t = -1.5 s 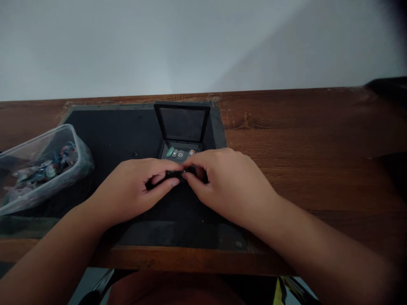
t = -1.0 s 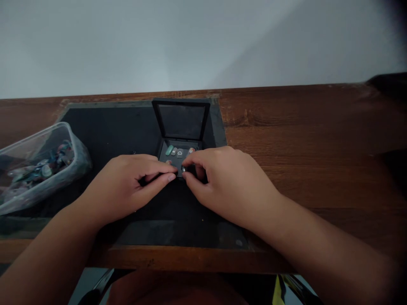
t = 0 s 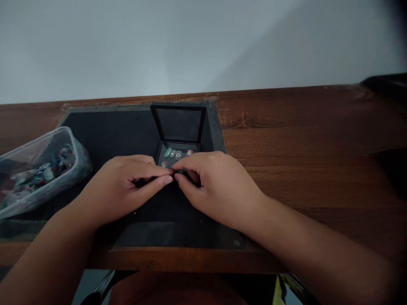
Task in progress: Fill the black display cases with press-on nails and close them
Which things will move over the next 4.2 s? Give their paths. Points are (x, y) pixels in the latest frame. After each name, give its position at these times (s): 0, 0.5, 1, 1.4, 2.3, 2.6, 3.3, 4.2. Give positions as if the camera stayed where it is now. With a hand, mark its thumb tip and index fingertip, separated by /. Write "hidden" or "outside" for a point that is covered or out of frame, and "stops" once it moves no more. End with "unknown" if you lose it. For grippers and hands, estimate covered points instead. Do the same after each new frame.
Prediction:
dark teal press-on nail: (170, 171) (166, 170) (161, 170) (154, 185) hidden hidden (161, 168) (169, 161)
left hand: (167, 176)/(174, 181) (164, 177)/(181, 174) (170, 195)/(176, 199) (170, 192)/(161, 167) (162, 157)/(155, 154) (169, 164)/(156, 163) (170, 168)/(160, 171) (162, 160)/(159, 144)
right hand: (179, 174)/(173, 178) (179, 167)/(165, 174) (166, 164)/(161, 168) (167, 170)/(156, 177) (181, 158)/(169, 158) (180, 159)/(173, 163) (171, 163)/(163, 176) (169, 170)/(165, 157)

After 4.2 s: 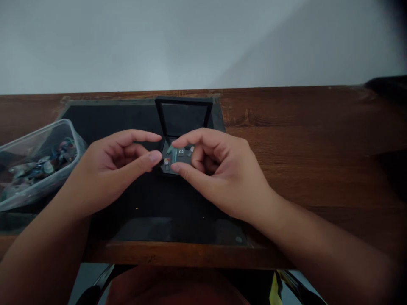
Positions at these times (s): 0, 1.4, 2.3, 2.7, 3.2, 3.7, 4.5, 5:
dark teal press-on nail: (174, 156) (175, 166) (174, 166) stops
left hand: (166, 155)/(162, 139) (168, 167)/(169, 161) (166, 168)/(168, 161) (165, 168)/(166, 161) (141, 159)/(146, 139) (68, 157)/(59, 150) (172, 108)/(176, 109) (175, 134)/(183, 138)
right hand: (173, 165)/(169, 152) (188, 171)/(183, 168) (183, 167)/(180, 168) (183, 170)/(180, 167) (189, 147)/(199, 159) (173, 163)/(191, 177) (167, 131)/(178, 126) (172, 124)/(190, 141)

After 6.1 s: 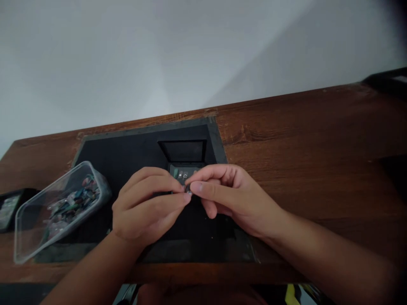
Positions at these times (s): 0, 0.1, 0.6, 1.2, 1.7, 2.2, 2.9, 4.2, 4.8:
gray patterned press-on nail: (188, 188) (188, 189) (195, 178) (192, 186) (192, 189) stops
left hand: (185, 186)/(185, 200) (186, 185)/(188, 197) (185, 241)/(166, 172) (154, 190)/(159, 171) (155, 177)/(162, 176) (130, 155)/(130, 155) (102, 187)/(95, 185) (186, 200)/(181, 180) (183, 194)/(178, 174)
right hand: (179, 191)/(183, 192) (181, 189)/(184, 193) (188, 174)/(192, 180) (190, 181)/(188, 184) (200, 188)/(199, 194) (195, 187)/(192, 193) (194, 183)/(194, 192) (182, 198)/(182, 196) (187, 195)/(185, 186)

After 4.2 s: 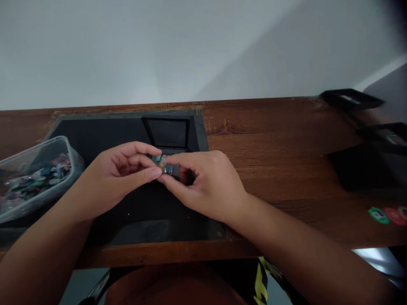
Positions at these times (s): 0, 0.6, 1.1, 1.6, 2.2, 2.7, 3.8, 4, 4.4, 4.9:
olive-gold press-on nail: (162, 163) (167, 159) (180, 176) (181, 175) (184, 174) (182, 177) (179, 177) stops
left hand: (165, 175)/(162, 157) (162, 169)/(160, 153) (172, 200)/(174, 198) (172, 201)/(178, 194) (170, 207)/(177, 191) (162, 210)/(164, 209) (175, 197)/(175, 205) (173, 187)/(175, 191) (167, 176)/(179, 170) (164, 173)/(180, 158)
right hand: (161, 174)/(161, 175) (166, 168)/(165, 163) (181, 181)/(182, 177) (181, 181)/(186, 177) (187, 178)/(186, 170) (188, 178)/(189, 177) (181, 166)/(181, 164) (180, 167)/(179, 165) (185, 173)/(178, 175) (177, 172)/(175, 174)

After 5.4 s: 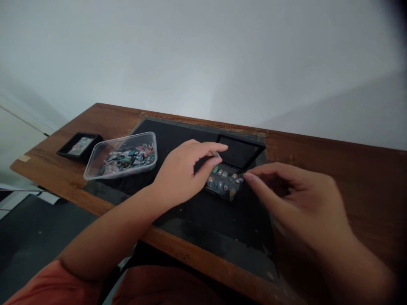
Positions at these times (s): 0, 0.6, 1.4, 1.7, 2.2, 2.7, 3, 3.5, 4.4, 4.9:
black hinged display case: (231, 167) (231, 167) (231, 167) (231, 167) (231, 172) (224, 183) (220, 186) (220, 190) (220, 190) (224, 181)
left hand: (217, 156)/(227, 149) (218, 155)/(224, 152) (208, 152)/(212, 157) (195, 159)/(200, 163) (207, 195)/(206, 154) (210, 204)/(212, 140) (218, 218)/(216, 156) (215, 214)/(219, 163) (214, 210)/(218, 164) (217, 194)/(213, 161)
right hand: (248, 174)/(245, 178) (235, 192)/(230, 190) (263, 159)/(262, 162) (254, 154)/(265, 134) (260, 146)/(258, 158) (232, 194)/(245, 191) (231, 215)/(242, 208) (232, 224)/(243, 215) (238, 220)/(238, 213) (241, 201)/(267, 199)

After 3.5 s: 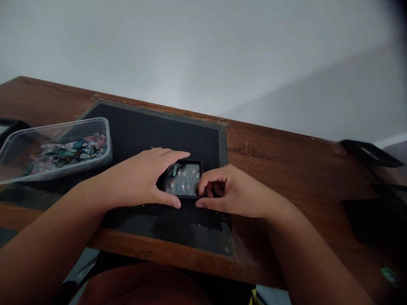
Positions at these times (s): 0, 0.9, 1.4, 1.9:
black hinged display case: (183, 180) (183, 180) (186, 171) (186, 170)
left hand: (180, 204)/(185, 153) (179, 201)/(185, 155) (180, 184)/(179, 151) (181, 183)/(180, 155)
right hand: (195, 212)/(204, 202) (200, 207)/(200, 200) (203, 189)/(224, 184) (201, 189)/(194, 184)

